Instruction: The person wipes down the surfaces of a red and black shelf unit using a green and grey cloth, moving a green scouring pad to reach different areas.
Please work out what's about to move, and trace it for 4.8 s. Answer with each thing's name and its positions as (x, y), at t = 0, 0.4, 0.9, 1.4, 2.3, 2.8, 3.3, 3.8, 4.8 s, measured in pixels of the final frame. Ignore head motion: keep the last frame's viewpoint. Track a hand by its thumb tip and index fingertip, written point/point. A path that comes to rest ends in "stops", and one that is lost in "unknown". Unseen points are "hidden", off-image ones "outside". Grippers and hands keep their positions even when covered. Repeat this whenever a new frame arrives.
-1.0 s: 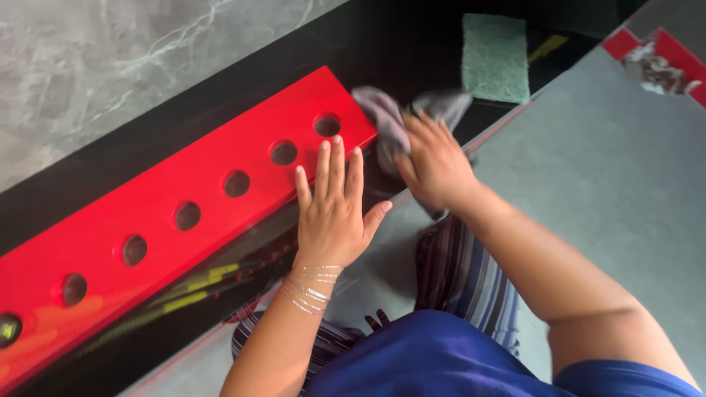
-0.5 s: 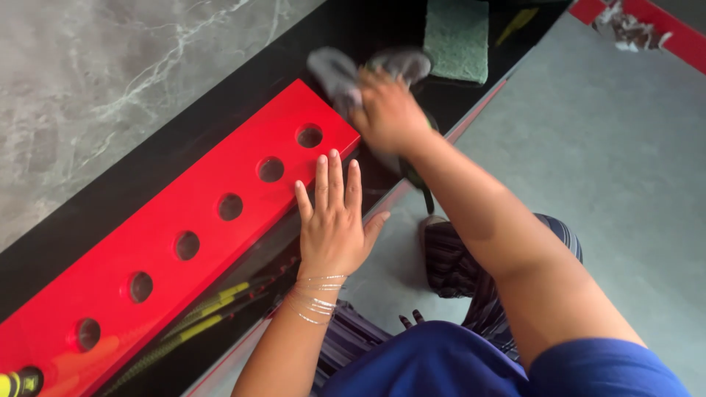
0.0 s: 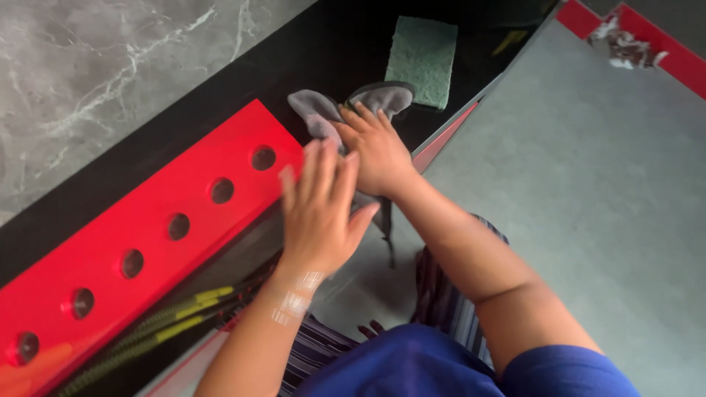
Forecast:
grey and green cloth: (351, 124) (314, 154) (316, 168) (399, 105) (334, 122) (381, 65) (269, 77) (349, 98) (316, 114)
green scouring pad: (421, 61) (413, 77) (433, 81) (269, 138) (278, 152) (273, 150) (260, 156) (261, 154) (246, 159)
left hand: (371, 208)/(346, 157) (430, 129)/(407, 90) (409, 111)/(408, 86) (247, 194)/(228, 161) (250, 208)/(238, 176) (265, 205)/(247, 178) (273, 211)/(259, 177) (273, 206)/(255, 173) (277, 207)/(264, 177)
right hand: (337, 163)/(334, 125) (322, 194)/(314, 153) (332, 211)/(313, 170) (376, 117)/(385, 93) (314, 153)/(303, 123) (355, 73)/(364, 38) (248, 117)/(232, 89) (327, 129)/(320, 90) (293, 150)/(277, 111)

